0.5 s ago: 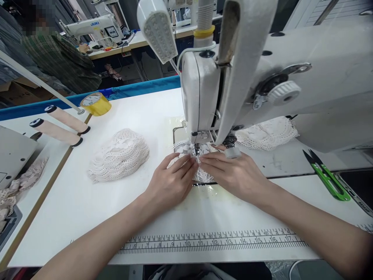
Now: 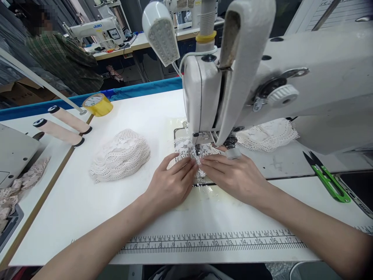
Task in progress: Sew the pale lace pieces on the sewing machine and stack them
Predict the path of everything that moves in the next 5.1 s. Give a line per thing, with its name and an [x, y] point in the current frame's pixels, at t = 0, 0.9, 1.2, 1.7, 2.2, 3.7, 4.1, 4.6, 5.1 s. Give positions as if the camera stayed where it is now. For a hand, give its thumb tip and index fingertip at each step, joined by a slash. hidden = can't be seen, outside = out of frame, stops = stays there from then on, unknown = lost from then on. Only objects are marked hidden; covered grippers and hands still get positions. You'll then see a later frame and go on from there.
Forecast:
pale lace piece: [195, 155] [192, 151] [190, 147] [188, 141] [186, 140] [199, 193] [199, 197] [200, 198] [203, 201]
left hand: [193, 174]/[201, 166] [198, 178]/[200, 167] [199, 175]/[199, 163] [197, 167]/[197, 153] [192, 168]/[188, 157] [188, 171]/[190, 176] [187, 172]/[191, 178] [188, 173]/[191, 178] [191, 176]/[192, 181]
right hand: [211, 165]/[202, 166] [216, 164]/[204, 166] [215, 162]/[204, 164] [214, 159]/[202, 157] [212, 166]/[197, 164] [208, 173]/[200, 167] [209, 176]/[202, 173] [210, 177]/[198, 172] [209, 177]/[201, 179]

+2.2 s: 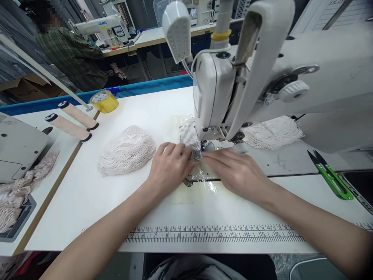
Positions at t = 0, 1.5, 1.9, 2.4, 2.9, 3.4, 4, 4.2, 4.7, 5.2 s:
pale lace piece: [192, 136] [205, 186] [205, 190] [206, 192] [209, 194] [212, 198] [218, 195] [218, 197] [217, 196] [217, 193]
left hand: [197, 164]/[194, 153] [194, 166]/[196, 171] [194, 167]/[198, 172] [194, 168]/[198, 173] [198, 170]/[198, 175] [199, 172]/[205, 174] [203, 173]/[204, 166] [203, 174]/[209, 172] [204, 173]/[211, 168] [203, 174]/[211, 167]
right hand: [218, 162]/[202, 160] [213, 169]/[206, 163] [215, 171]/[208, 168] [215, 171]/[204, 167] [215, 171]/[208, 173] [215, 179]/[214, 186] [212, 161]/[208, 163] [212, 161]/[206, 158] [221, 165]/[214, 163] [221, 163]/[211, 159]

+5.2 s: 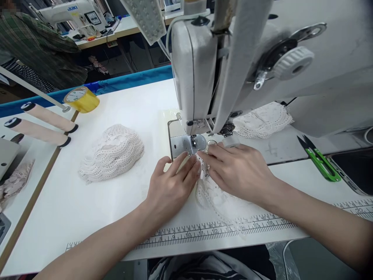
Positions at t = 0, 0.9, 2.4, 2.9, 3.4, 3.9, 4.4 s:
pale lace piece: [210, 189] [209, 176] [206, 163] [204, 151] [202, 146] stops
left hand: [195, 171]/[202, 162] [199, 168]/[199, 156] [199, 167]/[198, 150] [191, 164]/[199, 153] [191, 147]/[194, 152] [192, 171]/[199, 165] [192, 166]/[197, 161]
right hand: [212, 158]/[203, 154] [207, 151]/[199, 139] [211, 147]/[203, 141] [209, 159]/[202, 154] [206, 149]/[202, 148] [209, 157]/[201, 160] [206, 156]/[200, 156]

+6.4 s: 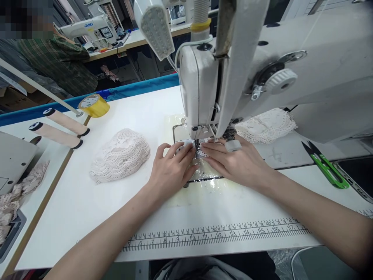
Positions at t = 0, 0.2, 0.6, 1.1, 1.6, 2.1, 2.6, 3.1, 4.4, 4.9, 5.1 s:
pale lace piece: [205, 145] [211, 156] [211, 161] [195, 156] [187, 148] [178, 148] [184, 153] [188, 152] [181, 150] [181, 147] [182, 145]
left hand: [195, 162]/[198, 150] [203, 170]/[207, 156] [195, 169]/[192, 164] [185, 160]/[183, 141] [200, 174]/[202, 161] [202, 176]/[201, 162] [193, 171]/[199, 169] [198, 160]/[199, 153] [197, 167]/[203, 159] [196, 167]/[203, 159] [197, 170]/[202, 162]
right hand: [208, 154]/[203, 147] [217, 148]/[209, 149] [229, 146]/[216, 151] [224, 155]/[208, 159] [221, 162]/[206, 167] [223, 161]/[205, 162] [213, 159]/[204, 159] [208, 148]/[207, 151] [214, 158]/[209, 164] [211, 157]/[205, 160] [211, 160]/[204, 161]

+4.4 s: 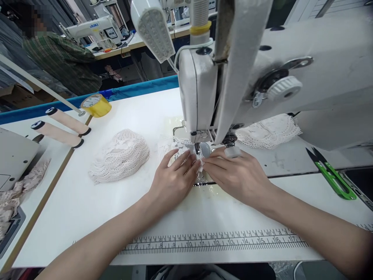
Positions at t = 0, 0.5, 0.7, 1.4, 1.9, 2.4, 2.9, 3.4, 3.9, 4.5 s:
pale lace piece: [180, 154] [179, 151] [180, 149] [177, 142] [177, 142] [176, 137] [180, 167] [106, 191] [128, 148] [120, 153]
left hand: [196, 171]/[202, 162] [195, 171]/[202, 163] [196, 174]/[202, 166] [194, 167]/[198, 158] [196, 170]/[196, 161] [192, 163]/[192, 150] [172, 182]/[167, 190] [60, 190]/[76, 187] [109, 136]/[112, 136] [172, 184]/[175, 177]
right hand: [213, 162]/[208, 168] [210, 162]/[205, 164] [210, 164]/[203, 165] [214, 160]/[203, 157] [213, 159]/[201, 157] [215, 157]/[204, 152] [186, 197]/[178, 184] [85, 185]/[106, 187] [131, 132]/[136, 134] [249, 144]/[242, 141]

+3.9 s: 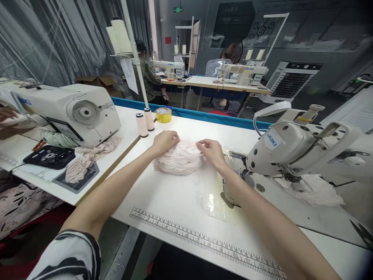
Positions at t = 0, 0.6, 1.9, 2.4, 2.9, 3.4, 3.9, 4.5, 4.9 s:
pale lace piece: [183, 153] [175, 155] stops
pale lace piece: hidden [313, 185] [243, 215] [255, 211] [256, 211] [256, 213] [257, 211] [256, 213] [256, 210]
left hand: [178, 139]/[177, 140] [242, 193]/[242, 190] [252, 198]/[247, 200] [252, 198]/[252, 198] [254, 199]/[253, 198] [252, 198]/[253, 200] [265, 208]/[262, 195] [252, 203]/[255, 190] [255, 204]/[259, 195]
right hand: [198, 144]/[197, 146] [301, 191]/[292, 187] [258, 203]/[251, 197] [264, 200]/[262, 197] [266, 202]/[266, 200] [267, 202]/[261, 198] [271, 221]/[262, 223] [257, 190]/[254, 195] [263, 190]/[259, 192]

